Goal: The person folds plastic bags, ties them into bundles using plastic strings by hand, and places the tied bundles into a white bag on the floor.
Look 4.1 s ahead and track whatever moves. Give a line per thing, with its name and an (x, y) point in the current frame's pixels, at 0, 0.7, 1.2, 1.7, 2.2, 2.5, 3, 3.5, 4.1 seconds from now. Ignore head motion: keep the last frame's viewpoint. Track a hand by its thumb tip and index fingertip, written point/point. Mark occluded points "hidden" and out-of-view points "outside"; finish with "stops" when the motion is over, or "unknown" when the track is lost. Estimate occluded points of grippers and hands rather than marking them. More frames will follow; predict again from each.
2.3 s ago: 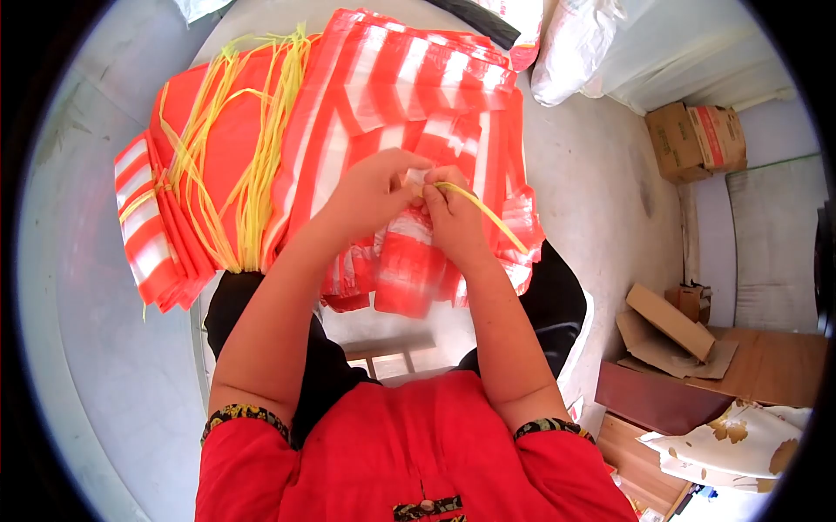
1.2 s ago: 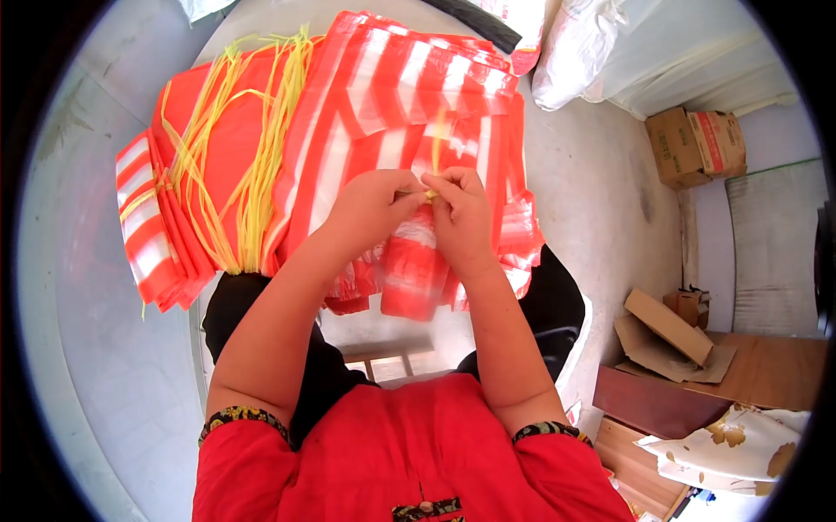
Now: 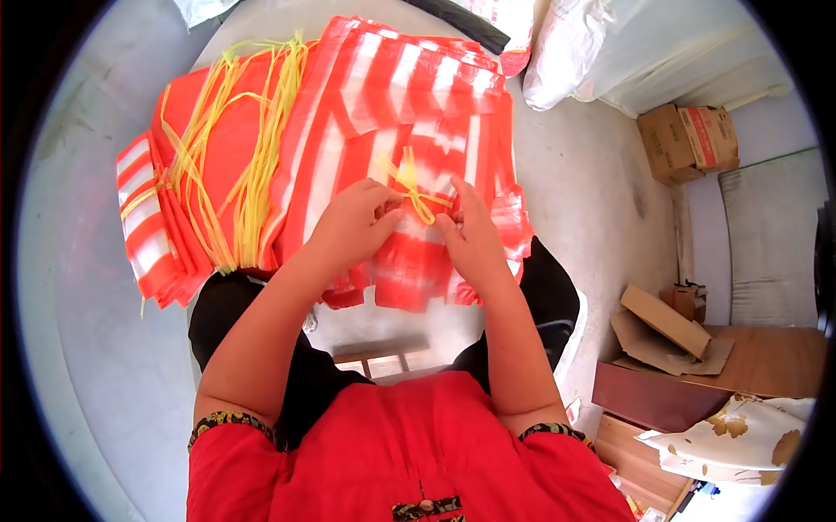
folded red-and-white striped plastic bag bundle: (415, 217) (423, 225) (552, 229) (577, 363) (536, 342) (533, 342) (529, 342) (529, 334) (532, 331)
yellow plastic string: (415, 194) (425, 197) (531, 196) (565, 351) (526, 336) (522, 336) stops
left hand: (399, 213)/(395, 203) (416, 228)/(414, 210) (409, 182)/(404, 157) (390, 182)/(402, 148) (391, 180)/(398, 147) (395, 182)/(401, 148) (398, 183)/(403, 149) unknown
right hand: (444, 217)/(455, 180) (443, 209)/(469, 175) (540, 230)/(552, 195) (567, 365)/(572, 349) (518, 359)/(533, 344) stops

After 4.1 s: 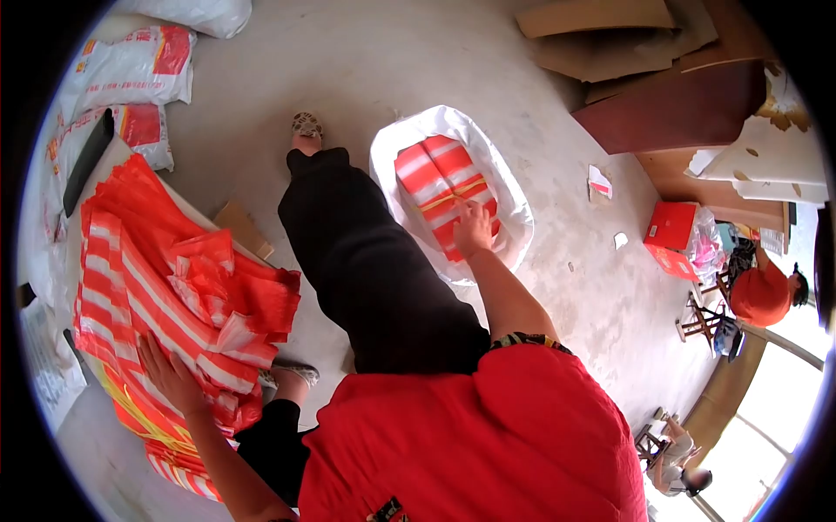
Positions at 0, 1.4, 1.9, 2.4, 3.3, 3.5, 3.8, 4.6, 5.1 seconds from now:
red-and-white striped plastic bag batch: (154, 294) (154, 294) (154, 294) (161, 306) (157, 310) (155, 312) (161, 300) (149, 335) (146, 371)
left hand: (169, 349)/(147, 332) (174, 350)/(147, 335) (157, 379)/(135, 369) stops
right hand: (458, 222)/(458, 201) (401, 142)/(404, 124) (176, 365)/(156, 366) (108, 324)/(92, 322) (110, 329)/(90, 322) (102, 325)/(83, 317) (91, 317)/(73, 310) (95, 344)/(83, 345) (194, 426)/(183, 427)

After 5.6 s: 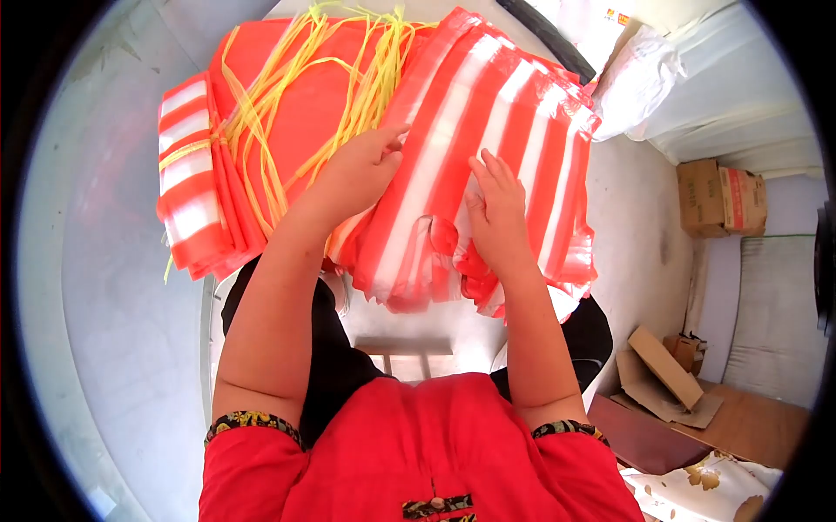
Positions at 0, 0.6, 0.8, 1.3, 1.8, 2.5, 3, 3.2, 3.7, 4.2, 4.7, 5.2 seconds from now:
red-and-white striped plastic bag batch: (470, 157) (470, 157) (470, 157) (482, 165) (484, 157) (486, 164) (492, 172) (491, 171) (490, 170) (501, 164) (508, 162) (511, 172)
left hand: (396, 152)/(407, 128) (402, 213)/(407, 156) (392, 232)/(403, 180) (401, 213)/(406, 188) (421, 189)/(425, 171) (465, 218)/(484, 209) (456, 225)/(484, 219) (451, 236)/(484, 223) (452, 246)/(487, 225) (481, 217)/(477, 212) (487, 210)/(476, 214) (478, 225)/(476, 216)
right hand: (473, 191)/(471, 160) (465, 191)/(469, 164) (460, 204)/(464, 171) (409, 267)/(399, 252) (502, 211)/(515, 184) (500, 217)/(505, 200) (486, 275)/(485, 263) (492, 267)/(494, 258) (484, 269)/(488, 258) (590, 237)/(582, 221) (594, 237)/(584, 217) (588, 294)/(556, 277)

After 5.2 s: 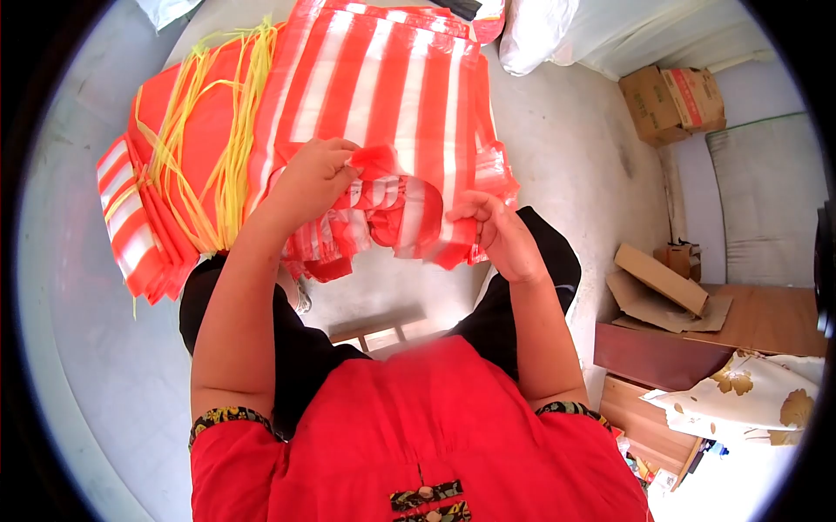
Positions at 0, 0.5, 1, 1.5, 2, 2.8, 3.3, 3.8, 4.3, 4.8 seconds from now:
red-and-white striped plastic bag batch: (385, 114) (374, 118) (369, 115) (371, 114) (373, 113) (375, 113) (370, 111) (370, 110) (361, 137) (364, 135)
left hand: (354, 169)/(354, 162) (344, 209)/(366, 190) (339, 209)/(357, 195) (341, 203)/(362, 194) (354, 195)/(367, 178) (358, 180)/(369, 158) (339, 181)/(359, 155) (334, 166)/(349, 146) (302, 186)/(293, 182) (299, 164)/(289, 167)
right hand: (496, 200)/(459, 196) (459, 158)/(426, 163) (396, 175)/(393, 171) (387, 164)/(392, 157) (382, 162)/(383, 157) (386, 198)/(378, 176) (382, 195)/(377, 166) (399, 171)/(381, 152) (394, 180)/(398, 180) (428, 177)/(428, 155)

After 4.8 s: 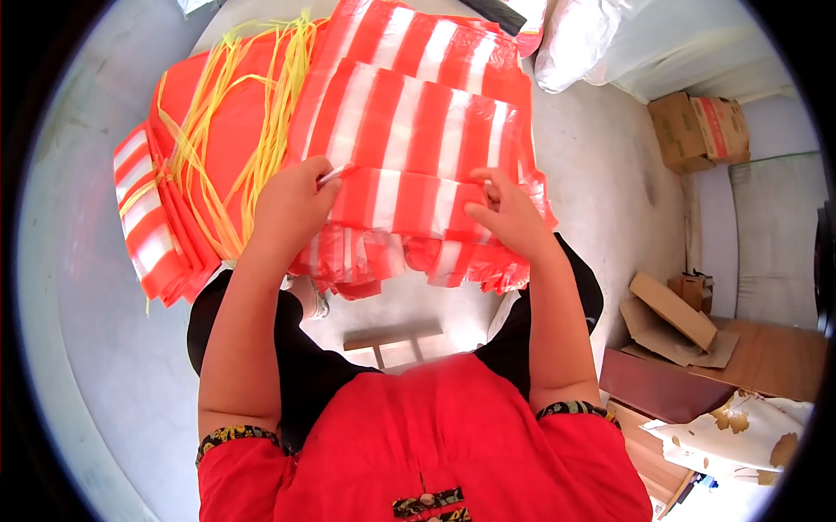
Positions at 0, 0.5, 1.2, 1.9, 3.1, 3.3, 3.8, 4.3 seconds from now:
red-and-white striped plastic bag batch: (409, 157) (420, 158) (422, 157) (405, 179) (399, 165) (398, 173) (397, 152) (408, 142)
left hand: (338, 181)/(326, 182) (324, 185)/(321, 168) (301, 204)/(325, 174) (304, 163)/(299, 171) (333, 198)/(346, 152) (317, 203)/(323, 155) (379, 176)/(392, 123) (331, 158)/(342, 128)
right hand: (470, 206)/(471, 182) (493, 224)/(486, 218) (500, 239)/(483, 203) (500, 183)/(503, 173) (458, 208)/(448, 161) (484, 206)/(476, 166) (404, 181)/(396, 129) (488, 150)/(479, 127)

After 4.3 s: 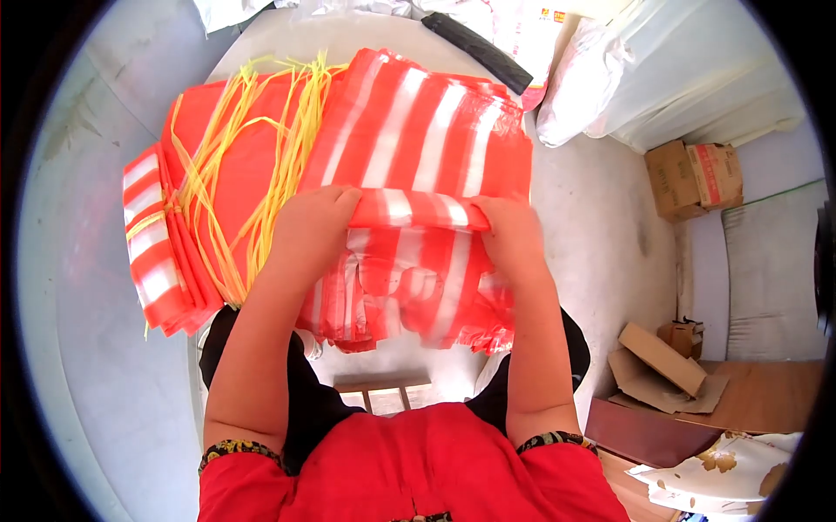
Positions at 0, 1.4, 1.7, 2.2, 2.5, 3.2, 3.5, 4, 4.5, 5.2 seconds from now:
red-and-white striped plastic bag batch: (411, 210) (395, 217) (399, 217) (384, 220) (388, 216) (388, 226) (382, 243) (384, 239) (395, 208) (423, 178)
left hand: (338, 221)/(350, 191) (352, 249)/(387, 215) (354, 252)/(388, 218) (372, 269)/(387, 232) (374, 270)/(388, 230) (375, 273)/(388, 231) (372, 282)/(394, 253) (343, 247)/(354, 232) (367, 223)/(357, 178) (374, 204)/(365, 160)
right hand: (487, 220)/(480, 197) (413, 204)/(414, 200) (459, 187)/(461, 167) (380, 221)/(386, 177) (377, 210)/(387, 165) (411, 218)/(429, 178) (388, 218)/(408, 175) (388, 228)/(428, 165) (393, 177)/(424, 121) (435, 143)/(466, 100)

